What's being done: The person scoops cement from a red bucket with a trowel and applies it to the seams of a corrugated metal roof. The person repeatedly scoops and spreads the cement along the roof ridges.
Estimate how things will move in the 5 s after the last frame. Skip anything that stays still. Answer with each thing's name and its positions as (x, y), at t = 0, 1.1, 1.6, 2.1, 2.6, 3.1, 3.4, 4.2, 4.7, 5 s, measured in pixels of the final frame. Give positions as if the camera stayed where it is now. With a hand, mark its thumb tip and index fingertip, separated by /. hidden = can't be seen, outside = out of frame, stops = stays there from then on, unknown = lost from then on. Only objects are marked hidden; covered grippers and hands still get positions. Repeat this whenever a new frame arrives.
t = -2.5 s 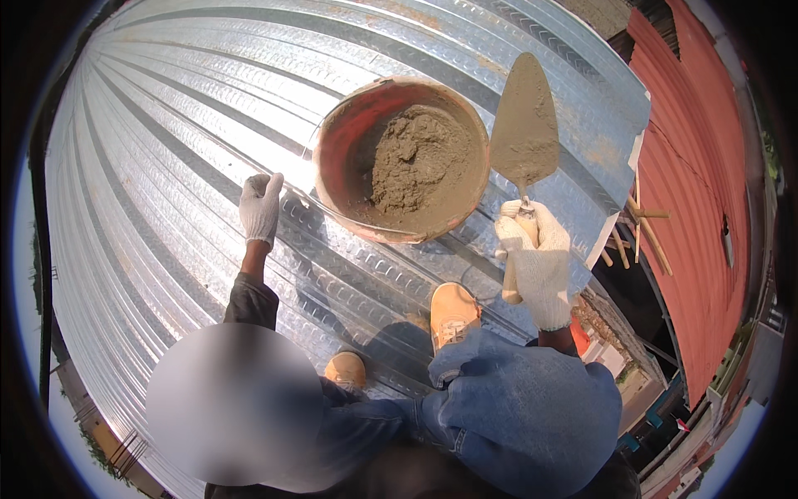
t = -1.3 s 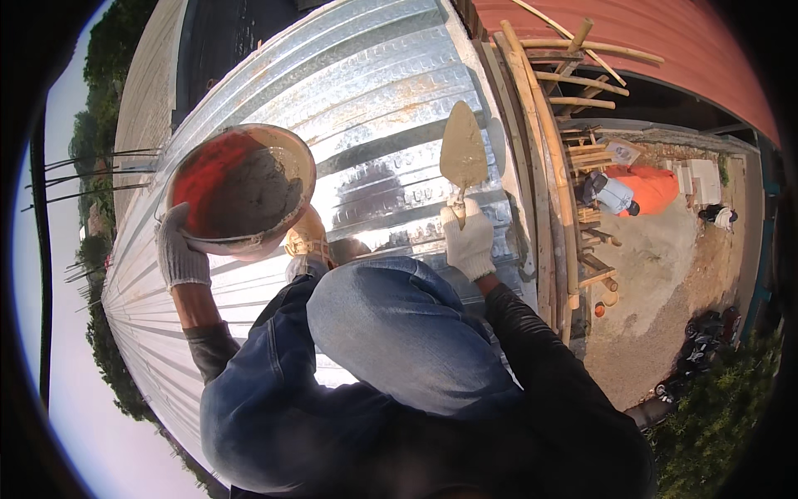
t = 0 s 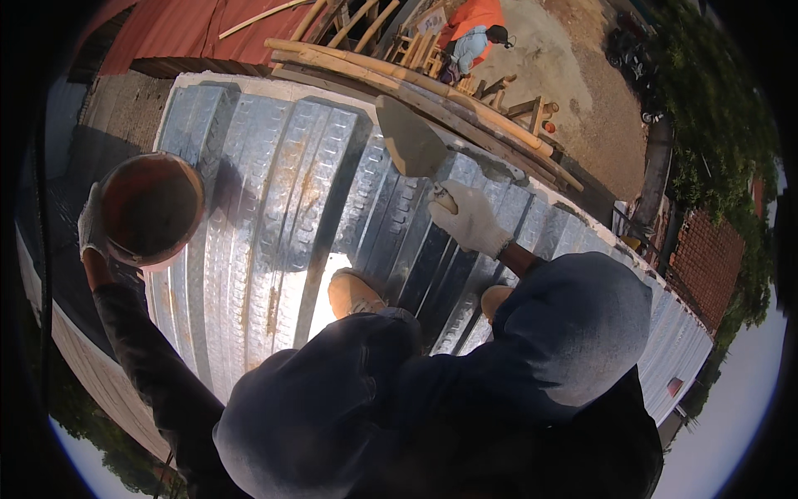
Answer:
red bucket of cement: (150, 210) (181, 240) (227, 229) (221, 244) (250, 239) (244, 239) (245, 245) (249, 238) (249, 233) (255, 235)
pointed trowel with wooden handle: (418, 150) (267, 154) (261, 199) (244, 225) (293, 200) (287, 245) (260, 215) (252, 243) (271, 221) (272, 244)
left hand: (97, 182)/(107, 184) (120, 256)/(131, 253) (171, 227)/(181, 227) (161, 255)/(175, 250) (199, 291)/(209, 280) (177, 276)/(193, 266) (178, 282)/(189, 273) (176, 268)/(186, 262) (180, 259)/(191, 253) (189, 254)/(203, 249)
right hand: (437, 209)/(442, 200) (327, 180)/(321, 157) (289, 182)/(276, 172) (310, 203)/(286, 194) (335, 174)/(324, 167) (330, 247)/(325, 228) (323, 177)/(282, 180) (317, 223)/(290, 217) (335, 202)/(316, 197) (346, 227)/(318, 218)

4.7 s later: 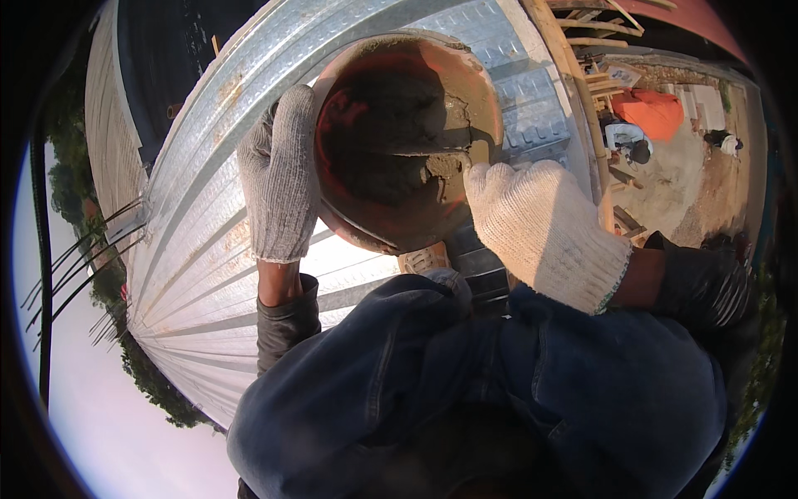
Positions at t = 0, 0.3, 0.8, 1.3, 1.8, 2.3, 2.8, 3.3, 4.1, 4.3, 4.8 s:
red bucket of cement: (405, 142) (416, 157) (414, 150) (396, 146) (361, 150) (352, 153) (355, 147) (360, 150) (416, 142) (409, 141) (379, 143)
pointed trowel with wooden handle: (430, 147) (420, 177) (458, 164) (434, 205) (595, 137) (585, 125) (578, 133) (587, 123) (448, 180) (439, 191) (573, 132)
left hand: (303, 97)/(316, 95) (330, 110)/(339, 110) (305, 107)/(316, 104) (276, 107)/(286, 101) (232, 126)/(254, 119) (227, 129)/(242, 123) (229, 113)/(245, 105) (232, 118)/(246, 109) (318, 98)/(319, 91) (302, 96)/(311, 92) (250, 108)/(270, 100)
right hand: (504, 201)/(497, 180) (504, 244)/(488, 207) (534, 243)/(512, 196) (516, 253)/(513, 228) (620, 207)/(622, 203) (597, 177)/(606, 174) (586, 187)/(599, 184) (596, 181)/(607, 179) (506, 225)/(502, 200) (510, 238)/(504, 209) (604, 208)/(606, 197)

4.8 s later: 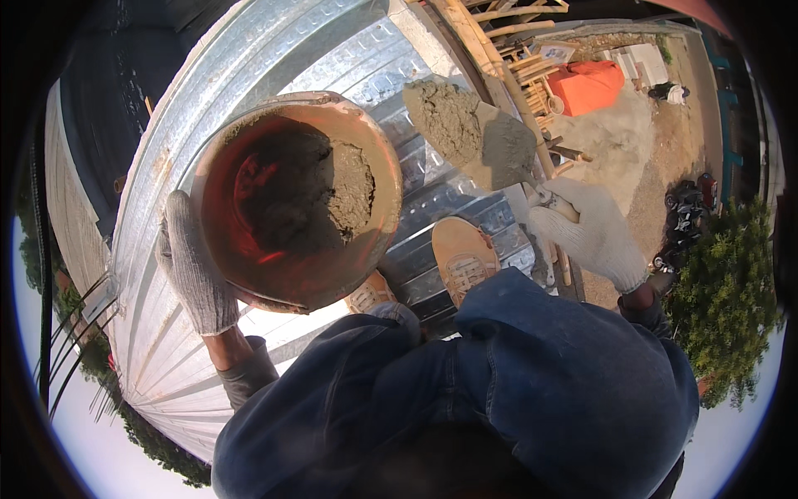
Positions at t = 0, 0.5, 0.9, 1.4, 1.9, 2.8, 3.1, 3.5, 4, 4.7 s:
red bucket of cement: (295, 202) (296, 200) (294, 201) (293, 199) (293, 199) (285, 200) (288, 198) (305, 197) (331, 202) (300, 193)
pointed trowel with wooden handle: (489, 145) (502, 123) (512, 123) (493, 130) (512, 122) (511, 147) (516, 139) (544, 152) (395, 213) (464, 152)
left hand: (174, 199)/(191, 183) (174, 195)/(188, 175) (172, 190)/(180, 170) (170, 188)/(182, 167) (168, 187)/(179, 167) (161, 187)/(173, 169) (162, 185)/(174, 167) (178, 184)/(182, 166) (242, 166)/(245, 144) (175, 183)/(188, 167)
right hand: (532, 219)/(537, 204) (515, 191)/(527, 184) (517, 192)/(529, 181) (501, 207)/(512, 189) (514, 184)/(524, 166) (533, 213)/(538, 195) (537, 202)/(541, 186) (562, 233)/(569, 213) (457, 265)/(452, 236) (517, 241)/(518, 210)

